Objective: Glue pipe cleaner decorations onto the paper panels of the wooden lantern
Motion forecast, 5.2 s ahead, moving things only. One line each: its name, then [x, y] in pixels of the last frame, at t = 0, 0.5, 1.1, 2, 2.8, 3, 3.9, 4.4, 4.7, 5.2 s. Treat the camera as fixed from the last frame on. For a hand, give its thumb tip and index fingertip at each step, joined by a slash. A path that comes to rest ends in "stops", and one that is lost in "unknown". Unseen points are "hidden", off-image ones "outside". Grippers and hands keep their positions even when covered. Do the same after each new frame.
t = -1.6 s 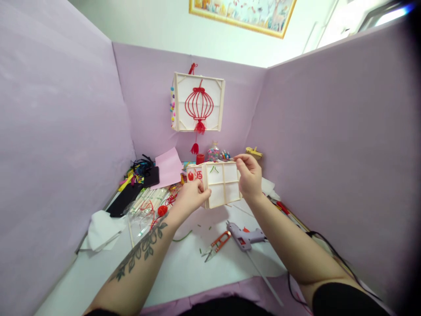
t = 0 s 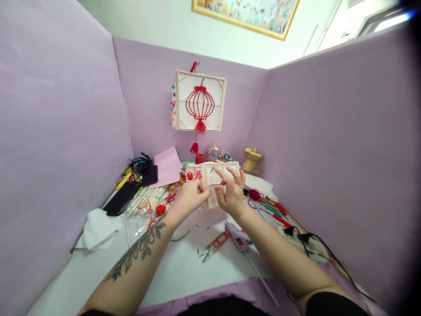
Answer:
right hand: [217, 186]/[217, 172] [222, 184]/[221, 171] [224, 175]/[219, 174] [233, 171]/[234, 171] [278, 220]/[285, 222] [275, 217]/[279, 217] [223, 177]/[223, 176] [224, 173]/[221, 176] [224, 172]/[221, 174] [225, 172]/[225, 172]

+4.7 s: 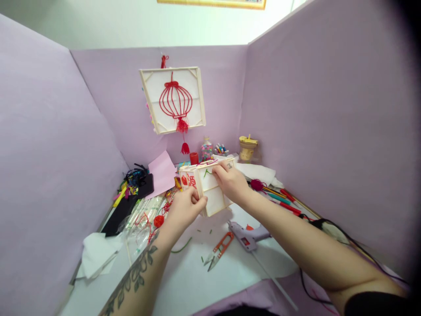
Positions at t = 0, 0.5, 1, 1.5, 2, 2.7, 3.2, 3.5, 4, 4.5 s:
right hand: [214, 172]/[213, 174] [216, 171]/[216, 172] [223, 178]/[217, 172] [216, 189]/[209, 178] [218, 190]/[212, 176] [215, 191]/[210, 181] [211, 197]/[206, 184] [211, 201]/[205, 184] [216, 191]/[213, 178] [258, 217]/[270, 224]

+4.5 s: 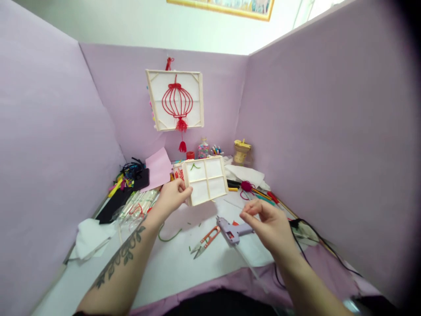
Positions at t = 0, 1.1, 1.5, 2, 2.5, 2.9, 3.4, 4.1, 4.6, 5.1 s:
wooden lantern with paper panels: [203, 180] [203, 178] [203, 177] [205, 178] [204, 178] [204, 179] [206, 189] [202, 191] stops
left hand: [192, 189]/[185, 193] [190, 187]/[183, 191] [189, 187]/[181, 189] [190, 187]/[184, 190] [189, 188]/[184, 191] [190, 188]/[184, 191] [191, 202]/[184, 207] [203, 236]/[201, 241] [211, 259]/[215, 274] [192, 221]/[191, 229]
right hand: [241, 211]/[251, 217] [262, 218]/[258, 223] [275, 227]/[269, 231] [267, 235]/[272, 240] [258, 240]/[268, 244] [258, 245]/[263, 244] [252, 248]/[256, 246] [223, 254]/[227, 263] [219, 262]/[211, 261] [223, 267]/[221, 250]

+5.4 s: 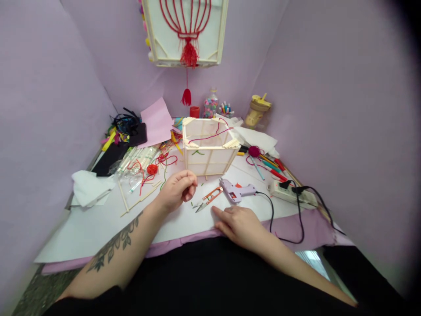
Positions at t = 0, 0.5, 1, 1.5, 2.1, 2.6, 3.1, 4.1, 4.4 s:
orange thread snips: [209, 198] [209, 198] [209, 198] [209, 198] [209, 198] [209, 198] [209, 198] [204, 201] [207, 186]
short magenta pipe cleaner strand: hidden hidden hidden hidden hidden hidden hidden [193, 176] [185, 167]
left hand: [196, 178]/[194, 184] [196, 178]/[194, 184] [212, 206]/[210, 202] [217, 230]/[212, 233] [195, 197]/[198, 197] [143, 179]/[144, 181] [145, 169]/[146, 172] [189, 176]/[190, 178] [180, 170]/[181, 172]
right hand: [218, 223]/[215, 212] [222, 222]/[221, 217] [217, 241]/[212, 236] [223, 233]/[210, 228] [224, 232]/[212, 226] [229, 224]/[220, 222] [228, 223]/[218, 222] [210, 192]/[208, 194] [212, 190]/[211, 192]

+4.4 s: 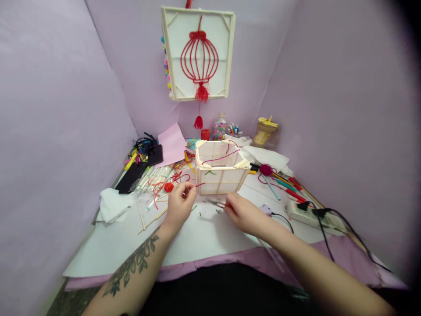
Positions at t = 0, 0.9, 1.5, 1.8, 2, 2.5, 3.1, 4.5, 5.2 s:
orange thread snips: [221, 205] [227, 216] [227, 215] [227, 215] [222, 213] [219, 227] stops
lilac hot glue gun: [265, 210] [265, 210] [265, 210] [265, 210] [265, 210] [265, 210] [254, 212] [241, 190] [240, 188]
short magenta pipe cleaner strand: [199, 185] [210, 198] [210, 197] [209, 197] [205, 210] [192, 221] stops
left hand: [195, 188]/[196, 190] [208, 200]/[209, 204] [208, 200]/[209, 204] [207, 200]/[208, 204] [202, 206]/[204, 210] [186, 188]/[188, 187] [202, 193]/[203, 194] [208, 189]/[202, 194] [208, 189]/[202, 194]
right hand: [226, 209]/[225, 211] [222, 205]/[215, 212] [223, 204]/[216, 212] [224, 205]/[217, 213] [222, 214]/[219, 221] [229, 223]/[223, 213] [263, 213]/[254, 204] [228, 190]/[230, 190] [227, 189]/[228, 185]

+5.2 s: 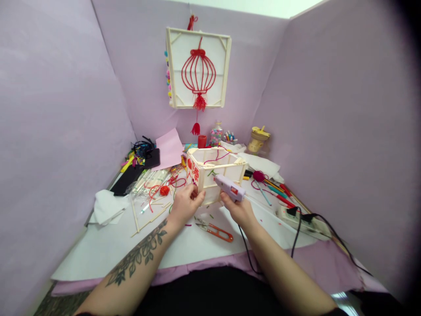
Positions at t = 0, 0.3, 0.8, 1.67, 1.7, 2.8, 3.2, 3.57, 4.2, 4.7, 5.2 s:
wooden lantern with paper panels: [214, 176] [214, 175] [214, 176] [213, 177] [213, 178] [205, 166] [205, 166] [207, 169] [207, 172] stops
lilac hot glue gun: [230, 189] [230, 189] [230, 188] [240, 195] [243, 197] [225, 219] stops
tiny magenta pipe cleaner snippet: hidden hidden hidden hidden hidden hidden hidden [207, 189] [203, 166] stops
left hand: [203, 192]/[197, 198] [203, 192]/[197, 197] [203, 192]/[197, 198] [203, 192]/[196, 197] [202, 192]/[196, 197] [189, 177]/[185, 184] [189, 177]/[185, 183] [197, 183]/[191, 190] [201, 188]/[195, 194] stops
right hand: [221, 193]/[222, 189] [221, 192]/[222, 189] [221, 192]/[222, 189] [232, 200]/[229, 203] [235, 202]/[231, 203] [209, 201]/[206, 203] [208, 205]/[207, 208] [209, 190]/[212, 195] [206, 169]/[206, 172] [205, 168]/[205, 171] [210, 169]/[209, 172]

